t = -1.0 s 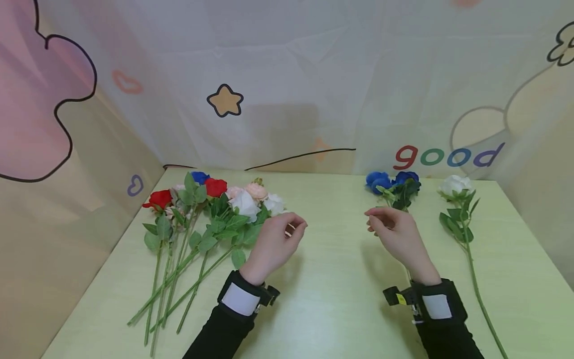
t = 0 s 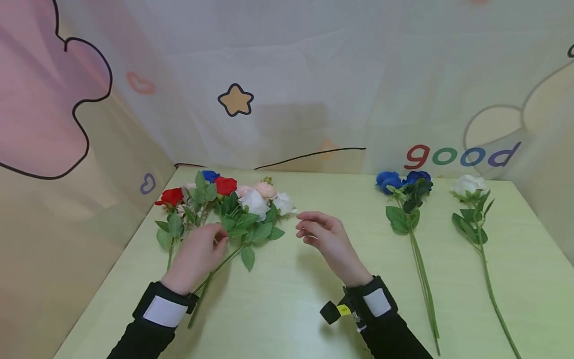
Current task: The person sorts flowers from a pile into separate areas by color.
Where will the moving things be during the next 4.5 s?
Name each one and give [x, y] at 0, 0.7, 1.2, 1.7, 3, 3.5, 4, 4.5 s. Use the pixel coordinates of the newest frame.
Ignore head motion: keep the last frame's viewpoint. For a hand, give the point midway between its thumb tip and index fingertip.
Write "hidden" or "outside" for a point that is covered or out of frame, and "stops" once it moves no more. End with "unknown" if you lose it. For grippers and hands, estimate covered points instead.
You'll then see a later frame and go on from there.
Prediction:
white rose with short stem: [235, 225] [235, 225] [231, 224] [229, 223] [249, 189] [290, 183] [304, 189] [306, 192]
left hand: [235, 235] [221, 251] [214, 246] [211, 249] [260, 209] [300, 203] [314, 208] [314, 207]
right hand: [303, 217] [293, 227] [291, 228] [290, 230] [307, 223] [323, 225] [318, 230] [314, 240]

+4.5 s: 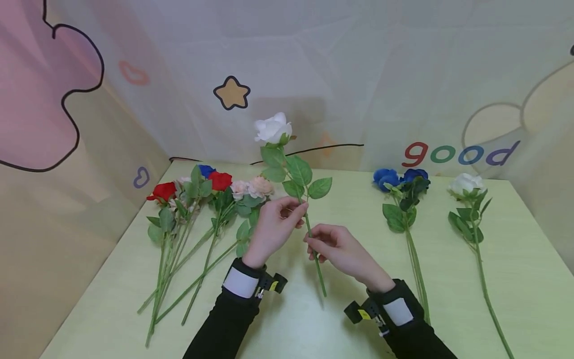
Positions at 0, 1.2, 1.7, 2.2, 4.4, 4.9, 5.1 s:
white rose with short stem: [301, 189] [351, 195] [434, 197] [481, 206] [469, 225] stops
left hand: [310, 205] [314, 209] [319, 214] [318, 217] [316, 221] [307, 227] [295, 230]
right hand: [309, 238] [353, 237] [425, 236] [469, 246] [476, 242] [416, 224] [394, 219]

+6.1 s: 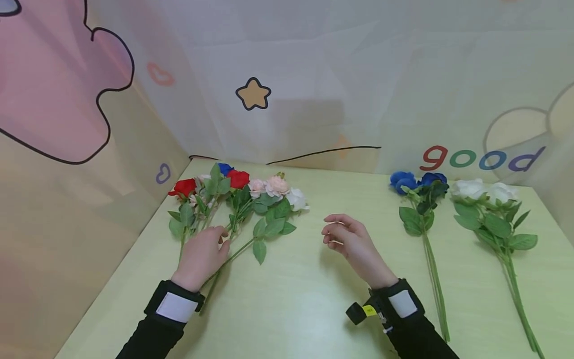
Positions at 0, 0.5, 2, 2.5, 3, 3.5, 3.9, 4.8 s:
red rose: [235, 218] [234, 220] [228, 198] [247, 186] [296, 173] [320, 187] [321, 190] [324, 194]
left hand: [237, 236] [233, 247] [236, 221] [255, 209] [303, 199] [326, 208] [328, 211] [331, 212]
right hand: [328, 220] [312, 224] [318, 221] [326, 222] [347, 225] [338, 231] [327, 242] [328, 247]

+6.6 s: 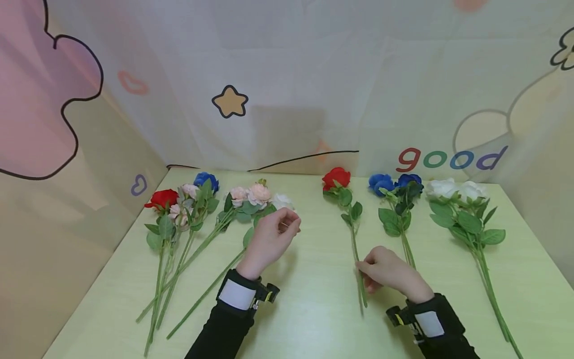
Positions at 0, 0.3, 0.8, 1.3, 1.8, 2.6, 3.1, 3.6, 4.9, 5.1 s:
pink peony stem with two blooms and a bud: [225, 220] [225, 220] [225, 220] [225, 220] [225, 220] [225, 220] [225, 220] [225, 220] [218, 219] [216, 212]
left hand: [303, 219] [304, 220] [305, 221] [306, 223] [307, 223] [307, 220] [286, 227] [224, 231] [212, 236] [213, 228]
right hand: [357, 266] [359, 265] [355, 271] [354, 276] [353, 275] [350, 245] [340, 236] [307, 229] [293, 230] [293, 229]

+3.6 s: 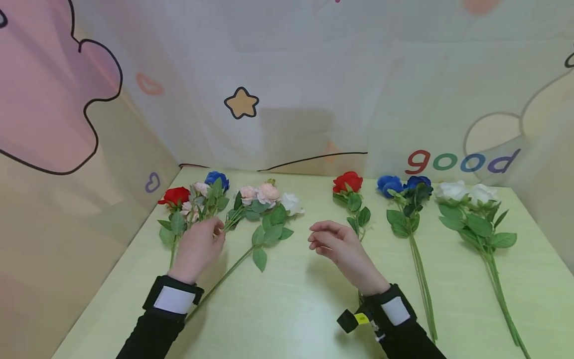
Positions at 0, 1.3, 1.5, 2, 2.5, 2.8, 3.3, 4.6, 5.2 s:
pink peony stem with two blooms and a bud: [233, 218] [228, 217] [226, 209] [238, 189] [290, 185] [297, 191] [300, 195] [305, 209] [304, 216]
left hand: [233, 228] [222, 233] [223, 225] [241, 201] [290, 205] [300, 210] [306, 213] [284, 219] [249, 257]
right hand: [315, 228] [301, 228] [301, 228] [313, 230] [324, 238] [319, 241] [311, 249] [305, 259] [303, 265]

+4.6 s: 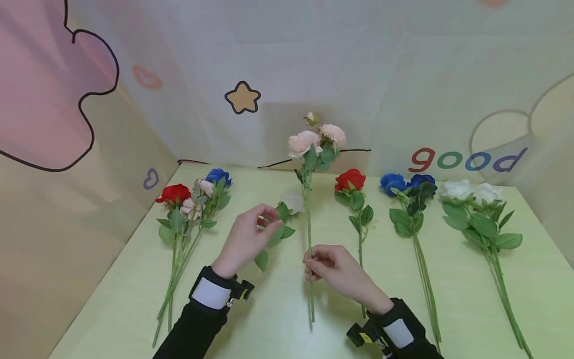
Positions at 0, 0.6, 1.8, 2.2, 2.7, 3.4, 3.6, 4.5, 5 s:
pink peony stem with two blooms and a bud: [308, 207] [306, 215] [280, 229] stops
white rose with long stem: [267, 244] [252, 249] [225, 245] [224, 245] [225, 245] [225, 246] [224, 246] [221, 245] [242, 228]
left hand: [286, 218] [249, 256] [224, 256] [224, 259] [226, 259] [227, 257] [226, 256] [228, 250] [250, 235]
right hand: [307, 258] [305, 264] [286, 264] [278, 275] [284, 264] [309, 246] [308, 244] [307, 243] [311, 237]

